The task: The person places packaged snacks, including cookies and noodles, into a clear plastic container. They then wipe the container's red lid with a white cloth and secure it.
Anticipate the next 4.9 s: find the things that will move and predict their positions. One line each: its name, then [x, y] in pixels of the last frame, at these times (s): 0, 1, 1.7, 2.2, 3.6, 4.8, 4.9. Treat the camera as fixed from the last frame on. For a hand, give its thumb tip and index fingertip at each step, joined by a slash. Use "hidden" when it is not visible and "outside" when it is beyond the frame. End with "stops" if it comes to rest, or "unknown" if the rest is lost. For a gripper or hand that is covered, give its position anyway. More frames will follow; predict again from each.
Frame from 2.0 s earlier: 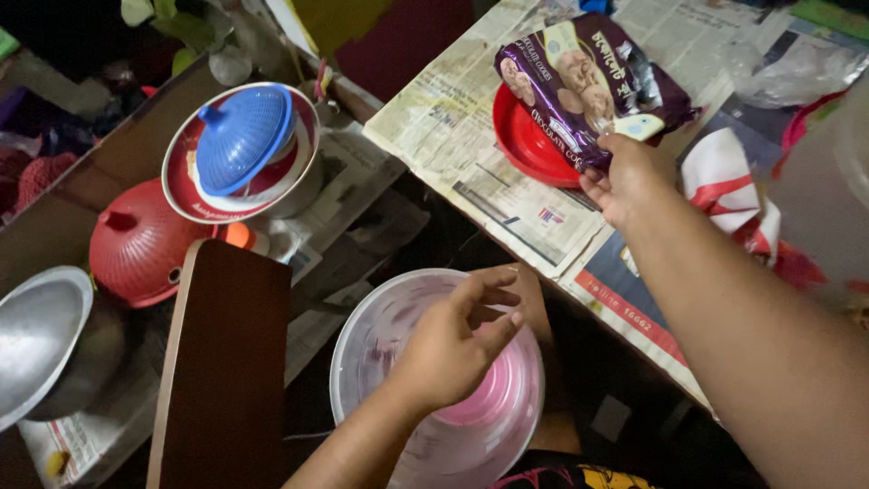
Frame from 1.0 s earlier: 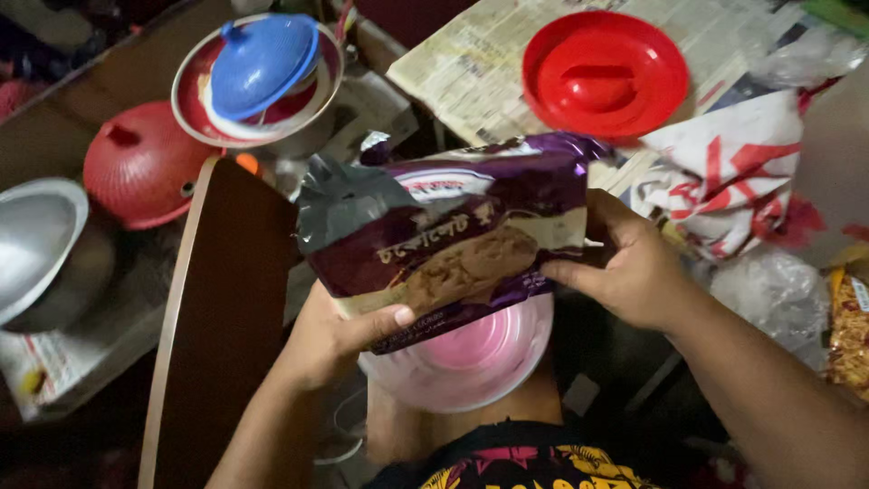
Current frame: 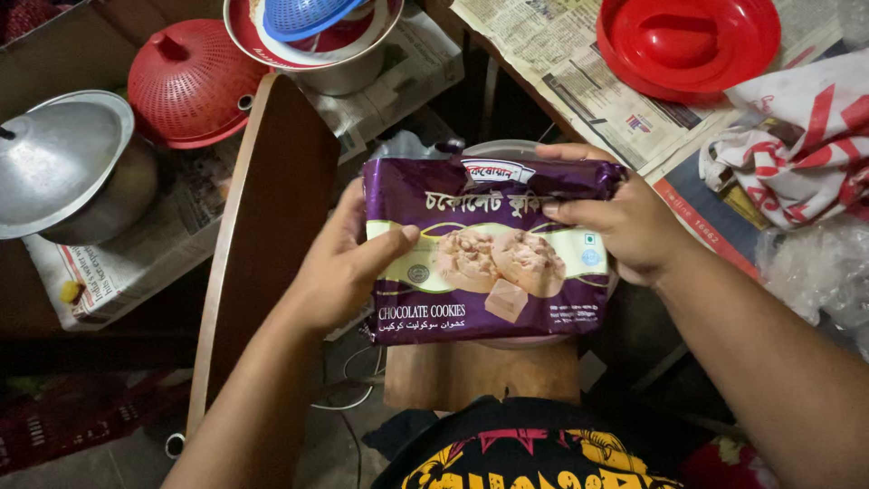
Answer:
purple chocolate cookie packet: [489, 251] [492, 243] [499, 236] [500, 242] [505, 300] [497, 218] [513, 219]
left hand: [411, 233]/[406, 178] [417, 219]/[404, 168] [431, 236]/[408, 172] [436, 252]/[418, 178] [447, 251]/[463, 218] [452, 207]/[453, 203] [463, 209]/[468, 198]
right hand: [553, 213]/[540, 157] [565, 210]/[548, 127] [553, 221]/[544, 160] [556, 226]/[554, 160] [521, 260]/[493, 237] [551, 186]/[538, 170] [559, 198]/[546, 172]

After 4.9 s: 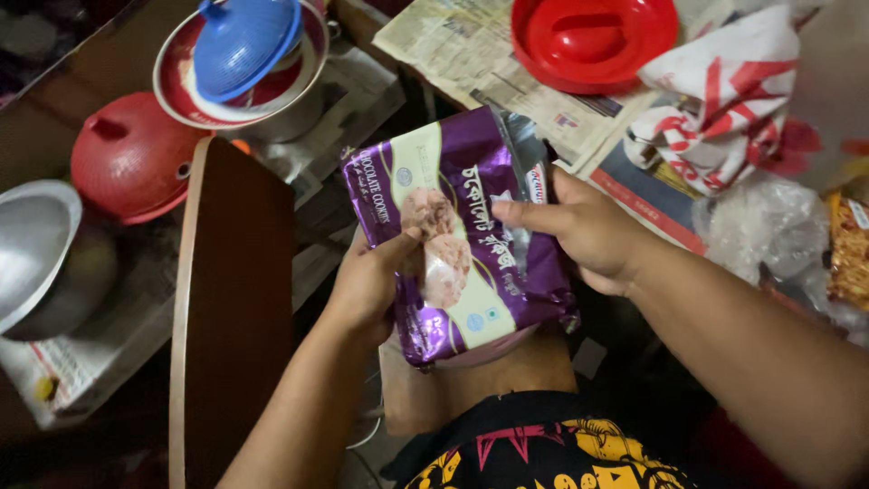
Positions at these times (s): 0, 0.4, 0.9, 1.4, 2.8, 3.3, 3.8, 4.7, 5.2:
purple chocolate cookie packet: [459, 238] [582, 235] [741, 294] [669, 198] [535, 64] [553, 66] [591, 81] stops
clear bag of yellow pasta: hidden outside outside outside [785, 364] [674, 230] [527, 245] [476, 283] [456, 219]
left hand: [415, 234]/[419, 221] [518, 224]/[524, 199] [675, 267]/[681, 253] [592, 190]/[613, 187] [496, 58]/[517, 74] [527, 115]/[515, 117] [405, 203]/[492, 179] [378, 271]/[436, 244] [471, 311]/[438, 250]
right hand: [499, 209]/[485, 185] [650, 219]/[626, 194] outside/[827, 290] [855, 236]/outside [763, 373]/[812, 373] [694, 311]/[713, 291] [585, 262]/[568, 210] [551, 229]/[478, 255] [493, 280]/[485, 254]

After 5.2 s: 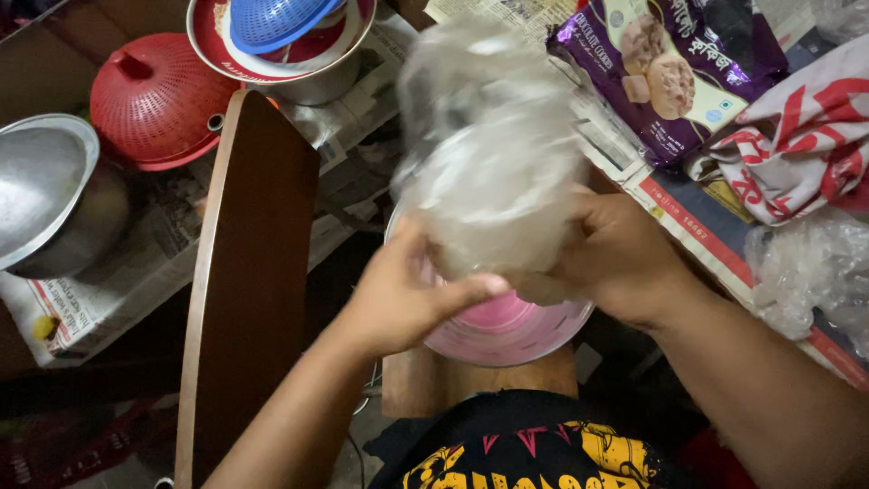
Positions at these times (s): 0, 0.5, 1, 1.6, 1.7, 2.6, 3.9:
clear bag of yellow pasta: [492, 197] [461, 250] [453, 251] [436, 256] [438, 256] [508, 205] [454, 213]
left hand: [497, 290]/[466, 228] [490, 251]/[494, 245] [473, 265]/[487, 247] [485, 252]/[483, 242] [490, 264]/[491, 241] [495, 203]/[498, 180] [449, 193]/[434, 178]
right hand: [522, 263]/[516, 236] [502, 194]/[478, 167] [498, 228]/[497, 218] [508, 193]/[499, 155] [476, 252]/[467, 168] [490, 149]/[478, 155] [519, 242]/[518, 212]

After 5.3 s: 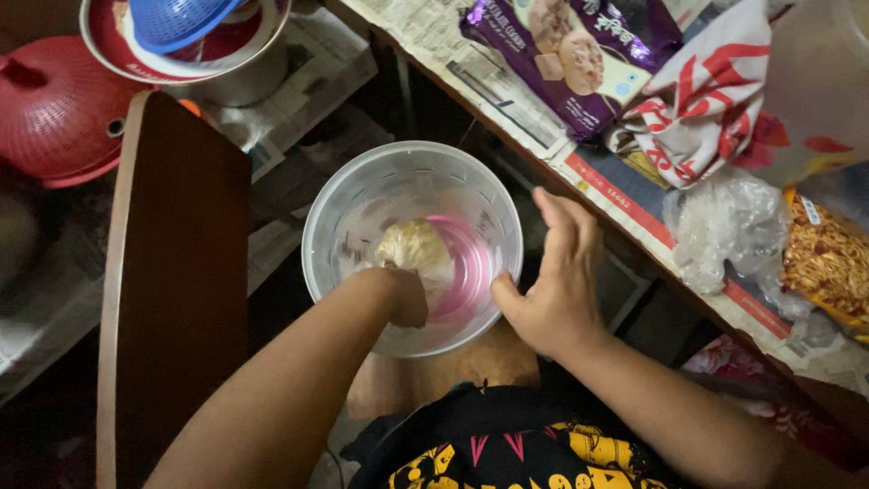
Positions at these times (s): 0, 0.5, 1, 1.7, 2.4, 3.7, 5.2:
clear plastic container: [413, 249] [412, 246] [401, 255] [414, 212] [423, 231] [461, 238] [457, 252]
clear bag of yellow pasta: [414, 258] [416, 253] [413, 261] [232, 228] [275, 310] [229, 249] [435, 242]
left hand: [418, 310]/[410, 260] [413, 310]/[412, 263] [397, 294]/[394, 282] [117, 203]/[171, 175] [198, 282]/[219, 282] [82, 233]/[135, 211] [403, 222]/[414, 218]
right hand: [505, 269]/[546, 191] [501, 271]/[536, 202] [485, 285]/[507, 258] [486, 245]/[498, 222] [493, 349]/[493, 346] [560, 248]/[548, 230] [554, 266]/[545, 244]

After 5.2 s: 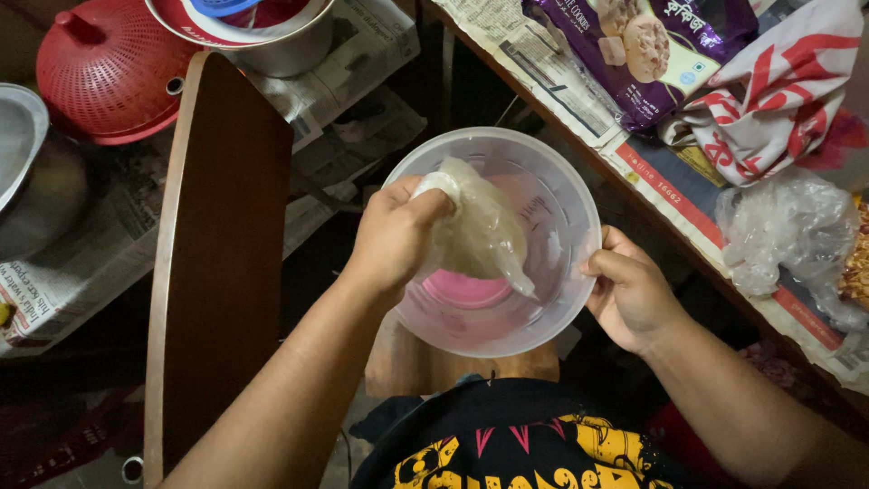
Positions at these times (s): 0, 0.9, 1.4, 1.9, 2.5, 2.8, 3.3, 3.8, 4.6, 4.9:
clear plastic container: [489, 242] [459, 261] [465, 251] [459, 248] [487, 237] [468, 240] [483, 243] [481, 251] [497, 260] [497, 260]
clear bag of yellow pasta: [475, 228] [462, 301] [457, 281] [450, 259] [472, 289] [451, 275] [450, 269] [479, 271] [475, 264] hidden
green and yellow snack packet: [857, 258] [857, 258] [857, 258] [857, 258] [857, 258] [857, 258] [857, 258] outside outside outside
left hand: [446, 205]/[456, 202] [495, 241]/[493, 246] [499, 224]/[507, 203] [521, 222]/[530, 175] [479, 202]/[462, 181] [475, 321]/[483, 308] [601, 273]/[553, 281] [617, 285]/[600, 261] [696, 287]/[652, 245] [744, 223]/[694, 209]
right hand: [588, 265]/[580, 242] [565, 276]/[557, 252] [570, 275]/[574, 249] [570, 269]/[568, 238] [595, 249]/[574, 231] [576, 259]/[572, 247] [646, 267]/[638, 268] outside/[810, 327] outside outside

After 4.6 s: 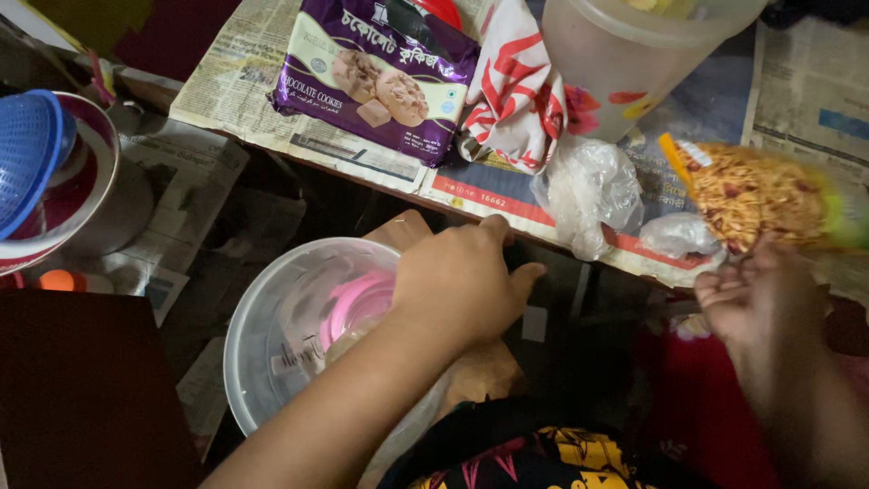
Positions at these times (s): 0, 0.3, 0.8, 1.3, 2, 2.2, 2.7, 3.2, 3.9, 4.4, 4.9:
green and yellow snack packet: [763, 197] [735, 180] [382, 289] [250, 403] [341, 359] [316, 354] [276, 337] [325, 384] [295, 337] [210, 405] [238, 432]
white cloth with red print: [513, 92] [513, 92] [513, 92] [513, 92] [536, 100] [556, 71] [314, 339] [363, 177] [380, 212] [284, 256] [277, 258]
left hand: [539, 273]/[495, 248] [530, 217]/[513, 200] [388, 263]/[386, 214] [294, 311]/[307, 277] [364, 305]/[374, 252] [342, 314]/[353, 249] [321, 297]/[369, 270] [338, 323]/[377, 290] [306, 296]/[281, 276] [242, 318]/[291, 272] [302, 341]/[346, 302]
right hand: [768, 243]/[758, 248] [762, 238]/[762, 213] [546, 260]/[516, 247] [415, 107]/[414, 69] [562, 123]/[544, 95] [596, 99]/[589, 65] [385, 427]/[338, 379] [411, 138]/[390, 122] [382, 251]/[374, 221] [347, 281]/[347, 220] [325, 264]/[334, 211]

